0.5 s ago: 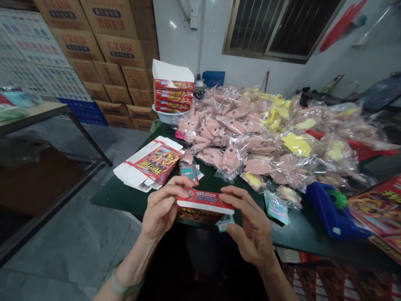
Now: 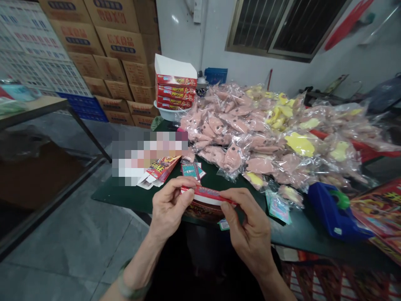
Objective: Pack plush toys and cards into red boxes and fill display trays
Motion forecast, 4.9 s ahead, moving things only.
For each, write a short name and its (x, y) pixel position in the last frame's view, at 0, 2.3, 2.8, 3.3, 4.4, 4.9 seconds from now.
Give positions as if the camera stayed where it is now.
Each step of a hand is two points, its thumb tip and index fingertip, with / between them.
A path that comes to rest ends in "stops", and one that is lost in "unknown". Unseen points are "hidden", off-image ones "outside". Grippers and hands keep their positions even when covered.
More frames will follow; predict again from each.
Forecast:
right hand: (227, 204)/(220, 196) (375, 209)/(371, 212) (370, 220)/(365, 218) unknown

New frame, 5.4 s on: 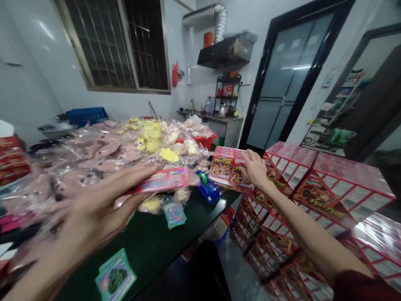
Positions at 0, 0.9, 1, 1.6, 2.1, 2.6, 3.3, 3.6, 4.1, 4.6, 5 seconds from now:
red printed toy box: (150, 223) (222, 162) (224, 166) hidden hidden hidden hidden hidden hidden hidden hidden
red printed toy box: outside outside outside outside outside outside outside (49, 298) outside outside outside

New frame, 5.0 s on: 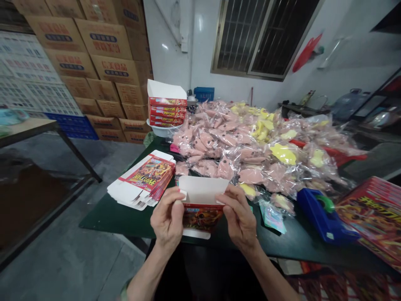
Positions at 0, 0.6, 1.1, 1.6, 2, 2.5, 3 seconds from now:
red printed toy box: (202, 212) (207, 212) (209, 216) (211, 214) (208, 211) (204, 210) hidden
left hand: (179, 200)/(183, 197) (187, 207)/(190, 212) (199, 210)/(205, 205) (191, 214)/(204, 206) (201, 212)/(195, 197) (199, 210)/(190, 194) unknown
right hand: (227, 205)/(216, 198) (231, 210)/(223, 201) (229, 213)/(225, 202) (233, 213)/(224, 203) (233, 218)/(236, 199) (290, 232)/(283, 226) (358, 219)/(354, 225)

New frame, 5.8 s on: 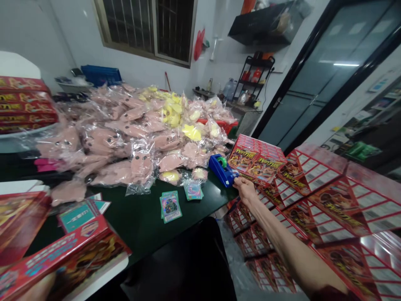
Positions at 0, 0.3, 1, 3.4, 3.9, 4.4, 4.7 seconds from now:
red printed toy box: hidden (67, 267) (44, 296) hidden (103, 247) (113, 265) (106, 274)
bagged pink and yellow plush toy: hidden hidden hidden (211, 128) (217, 122) (122, 187) (111, 212)
right hand: (233, 174)/(233, 173) (227, 191)/(229, 196) outside/(86, 252) (213, 126)/(216, 120) (209, 121)/(215, 121) (107, 196)/(140, 182) (109, 213)/(128, 214)

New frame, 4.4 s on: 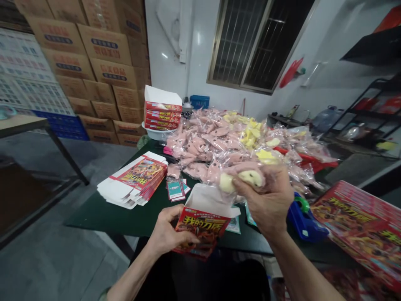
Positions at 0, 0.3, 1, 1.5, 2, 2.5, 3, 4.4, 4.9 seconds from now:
red printed toy box: (202, 226) (200, 228) (204, 218) (206, 219) (204, 221) (199, 220) (161, 210) (121, 214) (146, 211)
bagged pink and yellow plush toy: (241, 178) (226, 190) (219, 198) (220, 200) (212, 208) (200, 211) hidden hidden hidden
green holographic trading cards: (234, 224) (234, 224) (234, 224) (234, 224) (234, 224) (233, 220) (232, 215) (183, 232) (183, 232)
left hand: (199, 242)/(196, 221) (198, 237)/(197, 217) (204, 229)/(196, 218) (211, 228)/(203, 217) (207, 228)/(201, 214) (204, 229)/(201, 213) (162, 215)/(155, 208) (122, 215)/(113, 208) unknown
right hand: (231, 179)/(254, 180) (223, 190)/(238, 197) (223, 196)/(236, 199) (218, 193)/(225, 193) (222, 208)/(222, 206) (213, 226)/(205, 209) (238, 229)/(234, 219) (174, 200)/(178, 196) (174, 190)/(177, 191)

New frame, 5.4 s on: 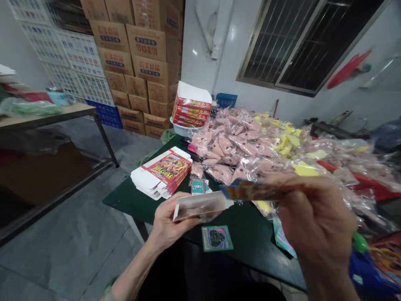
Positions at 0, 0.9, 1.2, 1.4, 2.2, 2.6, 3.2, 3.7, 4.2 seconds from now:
red printed toy box: (200, 207) (202, 217) (204, 215) (203, 218) (206, 214) (208, 210) (219, 204) (222, 213) (225, 215)
colorful illustrated card: (254, 191) (213, 206) (221, 196) (218, 204) (213, 203) hidden hidden hidden hidden
left hand: (199, 219)/(197, 207) (205, 223)/(198, 207) (205, 220)/(198, 209) (205, 221)/(198, 203) (212, 224)/(203, 194) (214, 225)/(202, 191) (206, 212)/(198, 195) (208, 193)/(207, 186) (209, 204)/(211, 204)
right hand: (283, 193)/(275, 184) (240, 204)/(236, 202) (246, 202)/(252, 202) (237, 203)/(233, 192) (220, 202)/(209, 196) unknown

